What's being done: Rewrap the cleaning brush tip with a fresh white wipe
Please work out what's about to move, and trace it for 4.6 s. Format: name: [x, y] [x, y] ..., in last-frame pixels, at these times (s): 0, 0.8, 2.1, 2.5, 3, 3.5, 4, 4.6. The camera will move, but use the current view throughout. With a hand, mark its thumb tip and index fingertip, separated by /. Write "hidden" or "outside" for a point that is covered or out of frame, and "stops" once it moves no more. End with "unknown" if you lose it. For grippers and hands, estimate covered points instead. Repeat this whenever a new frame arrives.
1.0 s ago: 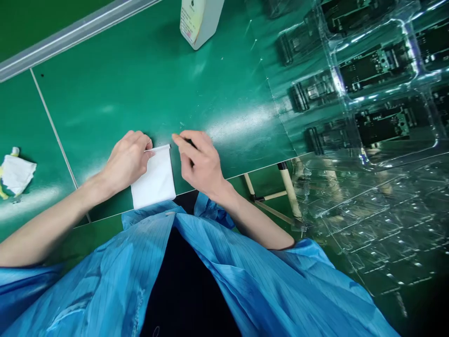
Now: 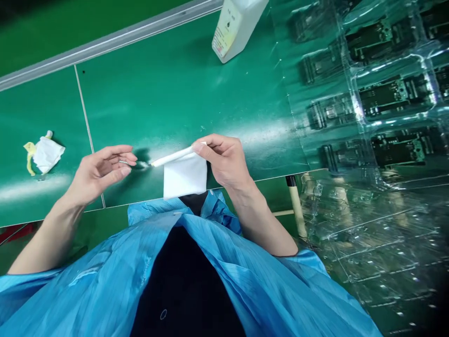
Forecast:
white cloth wipe: [184, 170] [177, 178] [176, 173] [169, 167] [162, 162] [163, 158] [161, 156] [151, 152]
left hand: [131, 169]/[131, 148] [167, 159]/[162, 165] [163, 154]/[161, 159] [153, 159]/[159, 164] [150, 156]/[156, 157] [153, 150]/[156, 156] [145, 148]/[154, 147] [153, 148]/[155, 146]
right hand: [191, 144]/[192, 148] [163, 150]/[169, 152] [161, 144]/[172, 152] [159, 152]/[159, 160] [156, 146]/[163, 160] [158, 139]/[159, 137] [164, 135]/[167, 157] [161, 139]/[147, 147]

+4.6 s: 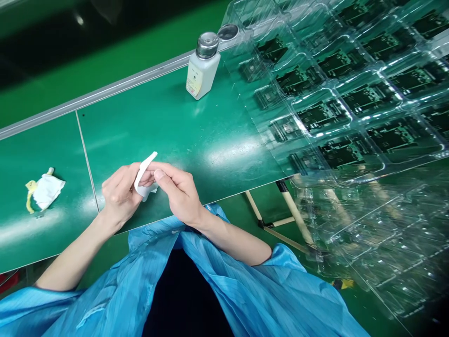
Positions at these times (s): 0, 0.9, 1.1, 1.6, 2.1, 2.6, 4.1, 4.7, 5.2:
white cloth wipe: [145, 178] [149, 182] [153, 177] [147, 162] [138, 188] [139, 183] [133, 201] [131, 192] [130, 176]
left hand: [147, 173]/[148, 172] [149, 181]/[154, 184] [143, 178]/[148, 165] [165, 174]/[135, 151] [141, 179]/[157, 169] [160, 185]/[165, 185] [139, 189]/[146, 188] [133, 190]/[140, 185] [134, 177]/[138, 178]
right hand: [152, 167]/[141, 174] [140, 164]/[160, 181] [140, 155]/[155, 172] [140, 134]/[161, 150] [97, 173]/[148, 160] [114, 127]/[148, 143] [106, 165]/[130, 171] [118, 198]/[131, 182] [140, 186]/[136, 191]

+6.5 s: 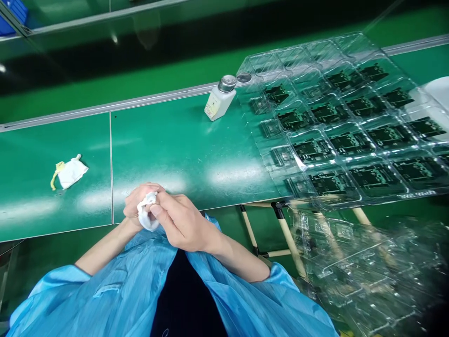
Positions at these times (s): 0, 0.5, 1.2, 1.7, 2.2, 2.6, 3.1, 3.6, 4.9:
white cloth wipe: [147, 212] [141, 223] [155, 199] [154, 205] [166, 191] [172, 181] [162, 196] [153, 181] [159, 195]
left hand: [151, 195]/[155, 192] [153, 194]/[149, 208] [138, 195]/[154, 186] [146, 190]/[143, 199] [156, 184]/[157, 184] [167, 195]/[171, 190] [164, 194]/[160, 190] [146, 174]/[149, 176] [146, 188]/[147, 187]
right hand: [152, 206]/[150, 218] [145, 198]/[144, 199] [159, 179]/[182, 190] [160, 193]/[177, 192] [163, 182]/[179, 188] [160, 177]/[177, 189] [170, 180]/[171, 178] [158, 200]/[153, 202] [156, 211]/[147, 212]

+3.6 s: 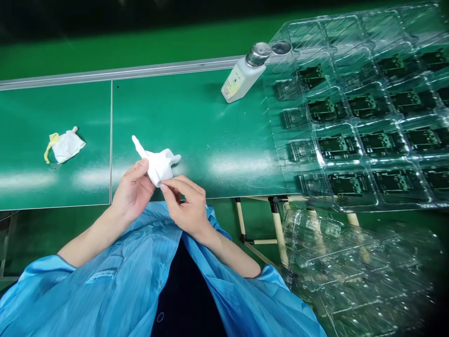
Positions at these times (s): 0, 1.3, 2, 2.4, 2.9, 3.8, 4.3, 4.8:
white cloth wipe: [159, 164] [165, 180] [167, 184] [145, 164] [154, 183] [149, 170] [153, 166] [151, 165]
left hand: [151, 155]/[154, 158] [152, 171]/[152, 170] [147, 168]/[145, 168] [134, 151]/[135, 157] [154, 186]/[148, 180] [139, 162]/[136, 165] [140, 162]/[151, 149] [137, 161]/[145, 156]
right hand: [163, 185]/[156, 186] [160, 196]/[150, 196] [159, 199]/[154, 204] [151, 191]/[143, 187] [159, 186]/[153, 179] [163, 194]/[160, 194] [153, 185]/[151, 190] [152, 183]/[148, 186]

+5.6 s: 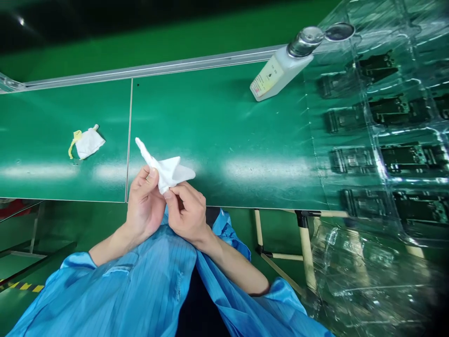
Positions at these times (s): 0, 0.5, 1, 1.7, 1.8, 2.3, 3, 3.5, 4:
white cloth wipe: [168, 172] [171, 175] [172, 173] [159, 193] [158, 193] [165, 203] [156, 193] [171, 201] [172, 189]
left hand: [160, 164]/[156, 169] [163, 166]/[160, 171] [163, 163]/[160, 160] [146, 155]/[152, 168] [145, 156]/[152, 170] [145, 167]/[157, 183] [157, 187]/[165, 192] [170, 182]/[172, 192] [168, 168]/[167, 172]
right hand: [168, 189]/[166, 200] [168, 196]/[168, 208] [169, 192]/[168, 203] [164, 213]/[163, 225] [164, 213]/[162, 224] [164, 219]/[161, 227] [198, 188]/[190, 192] [168, 189]/[174, 180] [182, 194]/[199, 208]

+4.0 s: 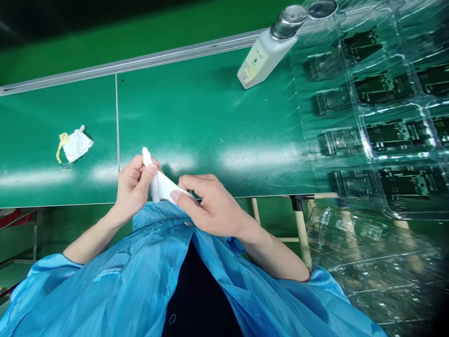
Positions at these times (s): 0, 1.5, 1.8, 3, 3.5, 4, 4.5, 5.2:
white cloth wipe: [163, 185] [153, 183] [153, 187] [153, 188] [173, 200] [168, 182] [156, 191] [147, 181]
left hand: [156, 164]/[157, 169] [135, 173]/[142, 169] [137, 180]/[134, 178] [144, 190]/[132, 199] [153, 201]/[142, 209] [150, 202]/[140, 211] [146, 193]/[137, 205] [146, 186]/[132, 200]
right hand: [173, 190]/[190, 202] [158, 188]/[171, 194] [158, 192]/[168, 198] [160, 189]/[159, 196] [159, 205]/[160, 204] [151, 218]/[158, 200] [160, 190]/[162, 184] [156, 177]/[154, 178]

